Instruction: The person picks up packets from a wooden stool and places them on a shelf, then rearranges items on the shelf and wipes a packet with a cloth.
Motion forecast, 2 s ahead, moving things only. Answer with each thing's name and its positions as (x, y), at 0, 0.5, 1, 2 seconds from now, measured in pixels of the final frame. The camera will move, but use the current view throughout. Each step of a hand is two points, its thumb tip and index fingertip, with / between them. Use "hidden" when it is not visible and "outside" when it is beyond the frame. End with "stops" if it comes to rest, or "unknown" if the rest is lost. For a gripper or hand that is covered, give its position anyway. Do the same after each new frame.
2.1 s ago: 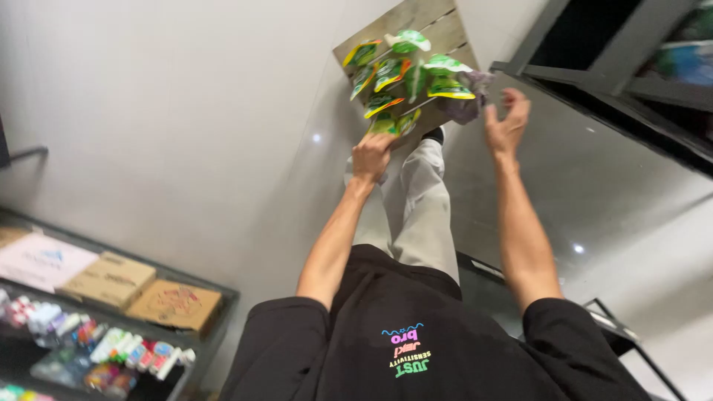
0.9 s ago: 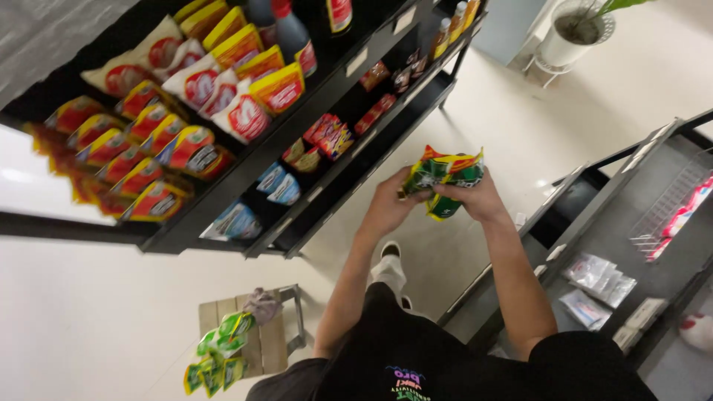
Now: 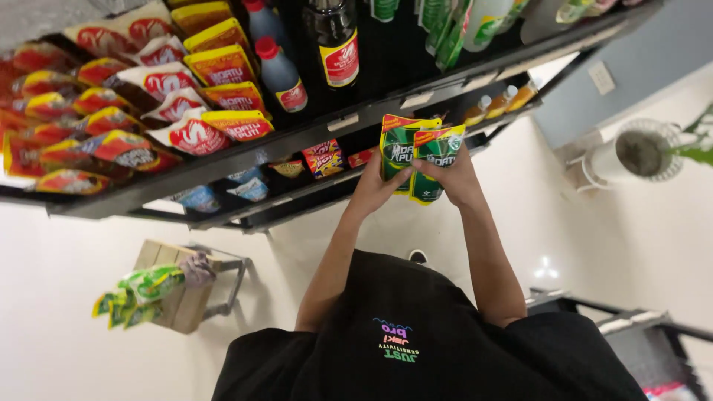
green Datu Puti vinegar pouch: (436, 159) (426, 155) (396, 180) (279, 250)
green Datu Puti vinegar pouch: (400, 150) (392, 162) (359, 189) (246, 267)
left hand: (411, 171)/(398, 143) (429, 187)/(398, 153) (396, 204)/(368, 181) (287, 270)/(253, 250)
right hand: (416, 163)/(426, 134) (418, 160)/(417, 133) (407, 178)/(406, 163) (285, 242)/(280, 228)

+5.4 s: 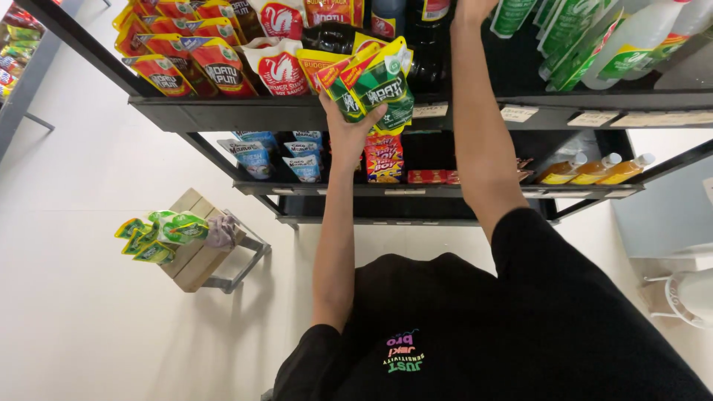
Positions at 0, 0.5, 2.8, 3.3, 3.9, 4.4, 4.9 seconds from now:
green Datu Puti vinegar pouch: (381, 85) (383, 98) (316, 157) (304, 163) (353, 152) (478, 128) (451, 151)
green Datu Puti vinegar pouch: (340, 91) (343, 103) (290, 160) (277, 165) (323, 151) (436, 114) (413, 151)
large dark soy sauce bottle with red cap: (345, 40) (359, 45) hidden outside stops
left hand: (384, 105)/(339, 76) (383, 117)/(362, 92) (322, 169)/(307, 150) (311, 176)/(296, 159) (355, 166)/(340, 147) (447, 130)/(443, 108) (417, 147)/(424, 143)

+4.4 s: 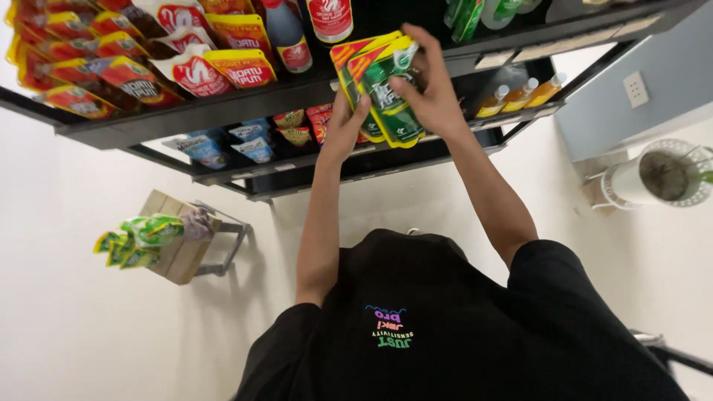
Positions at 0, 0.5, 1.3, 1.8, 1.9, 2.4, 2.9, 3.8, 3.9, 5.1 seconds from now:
green Datu Puti vinegar pouch: (392, 91) (372, 120) (423, 15) outside outside outside outside stops
green Datu Puti vinegar pouch: (351, 80) (339, 122) (315, 124) (288, 94) (286, 94) (307, 79) (371, 12) outside outside outside
left hand: (365, 97)/(358, 72) (338, 121)/(346, 113) (310, 126)/(308, 118) (280, 92)/(274, 79) (280, 88)/(273, 75) (300, 75)/(294, 62) (370, 13)/(368, 4) (378, 5)/outside (375, 7)/outside (338, 38)/(337, 29)
right hand: (386, 88)/(401, 31) (365, 111)/(368, 82) outside outside outside outside outside outside outside outside

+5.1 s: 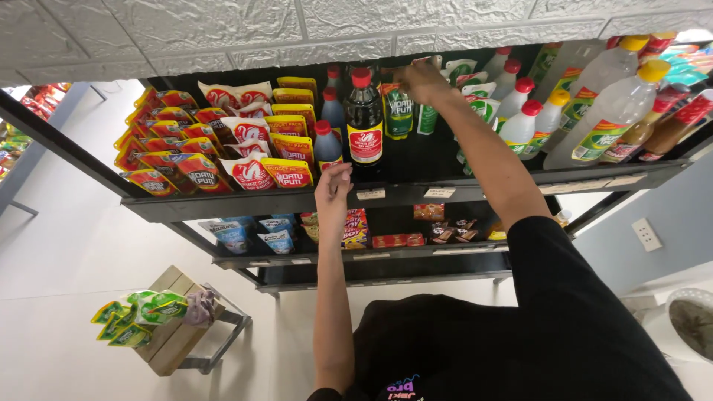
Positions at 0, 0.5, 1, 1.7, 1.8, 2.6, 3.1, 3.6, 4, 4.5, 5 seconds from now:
green Datu Puti vinegar pouch: (398, 109) (398, 124) (391, 137) stops
green Datu Puti vinegar pouch: hidden hidden hidden hidden hidden (78, 385) (71, 386) (65, 387) (83, 336) (248, 302) (354, 226)
green Datu Puti vinegar pouch: hidden hidden hidden hidden hidden outside outside outside (29, 358) (213, 344) (344, 309)
green Datu Puti vinegar pouch: hidden hidden hidden hidden hidden outside outside outside (32, 351) (221, 328) (345, 293)
left hand: (346, 173)/(347, 166) (312, 190)/(314, 184) (289, 208)/(294, 203) (190, 329)/(194, 323) (172, 356)/(175, 349) outside outside/(139, 393) outside (111, 373)/(116, 368) (252, 336)/(261, 328) (352, 306)/(360, 300)
right hand: (402, 90)/(398, 85) (405, 111)/(399, 102) (438, 94)/(437, 82) unknown

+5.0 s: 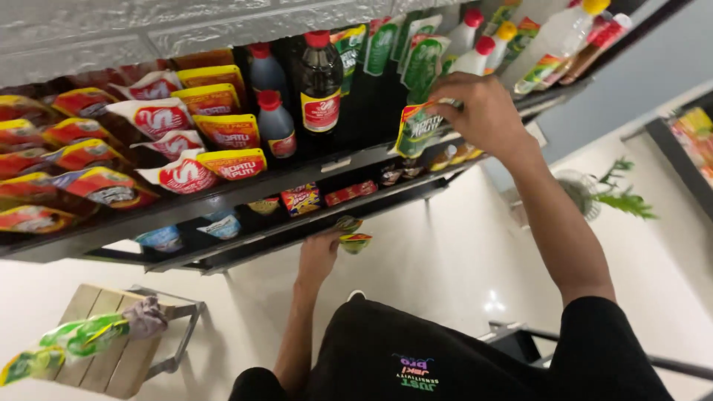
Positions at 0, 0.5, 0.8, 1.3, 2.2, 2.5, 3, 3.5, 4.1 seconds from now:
green Datu Puti vinegar pouch: (348, 53) (348, 53) (348, 53) (348, 53) (345, 38) (352, 38) (354, 30) (385, 34) (385, 34)
green Datu Puti vinegar pouch: (419, 128) (422, 101) (424, 105) (448, 110) (510, 108) stops
green Datu Puti vinegar pouch: (354, 242) (374, 261) (385, 287) (396, 320) (373, 323) (375, 318) (373, 316) (408, 282) (451, 274)
green Datu Puti vinegar pouch: (348, 225) (364, 244) (370, 266) (379, 299) (355, 308) (359, 303) (360, 302) (396, 269) (422, 260)
left hand: (336, 240)/(342, 232) (332, 251)/(336, 240) (328, 274)/(331, 261) (335, 299)/(337, 287) (317, 316)/(317, 305) (320, 313)/(321, 302) (322, 314)/(323, 301) (356, 269)/(354, 259) (389, 243)/(383, 236)
right hand: (429, 109)/(433, 97) (373, 69)/(373, 57) (355, 53)/(355, 39) (352, 39)/(356, 28) (342, 34)/(341, 20) (349, 49)/(347, 22) (359, 56)/(354, 41) (403, 236)/(377, 208) (407, 246)/(395, 237)

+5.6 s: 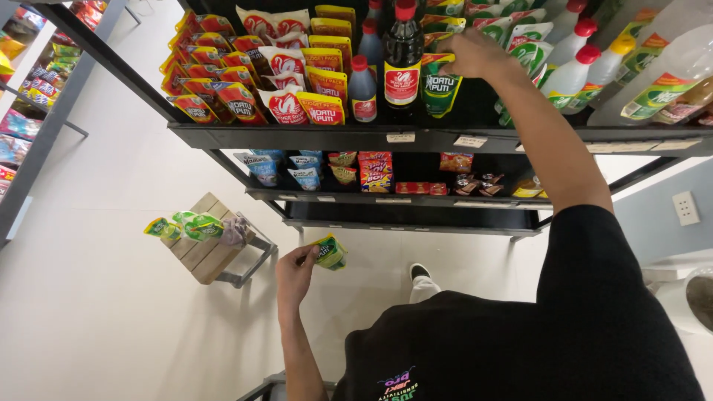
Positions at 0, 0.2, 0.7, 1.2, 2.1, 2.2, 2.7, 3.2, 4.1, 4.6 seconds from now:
green Datu Puti vinegar pouch: (440, 85) (440, 81) (434, 81) (437, 83) (434, 72) (434, 72) (434, 72) (434, 72) (434, 72) (449, 47)
green Datu Puti vinegar pouch: (329, 253) (325, 254) (325, 256) (326, 254) (402, 171) (411, 160) (462, 104) (460, 76) (448, 84) (444, 88)
left hand: (316, 248)/(314, 247) (312, 249)/(310, 248) (312, 252)/(310, 251) (314, 251)/(312, 250) (391, 161)/(395, 153) (404, 145)/(403, 127) (459, 97)/(445, 65) (457, 74)/(459, 57) (442, 106)/(433, 90) (453, 103)/(437, 114)
right hand: (443, 72)/(442, 49) (443, 66)/(440, 45) (438, 64)/(438, 49) (439, 65)/(441, 53) (407, 176)/(393, 148) (416, 147)/(407, 132) (466, 66)/(480, 66) (477, 71)/(482, 34) (459, 73)/(464, 67) (458, 54)/(463, 44)

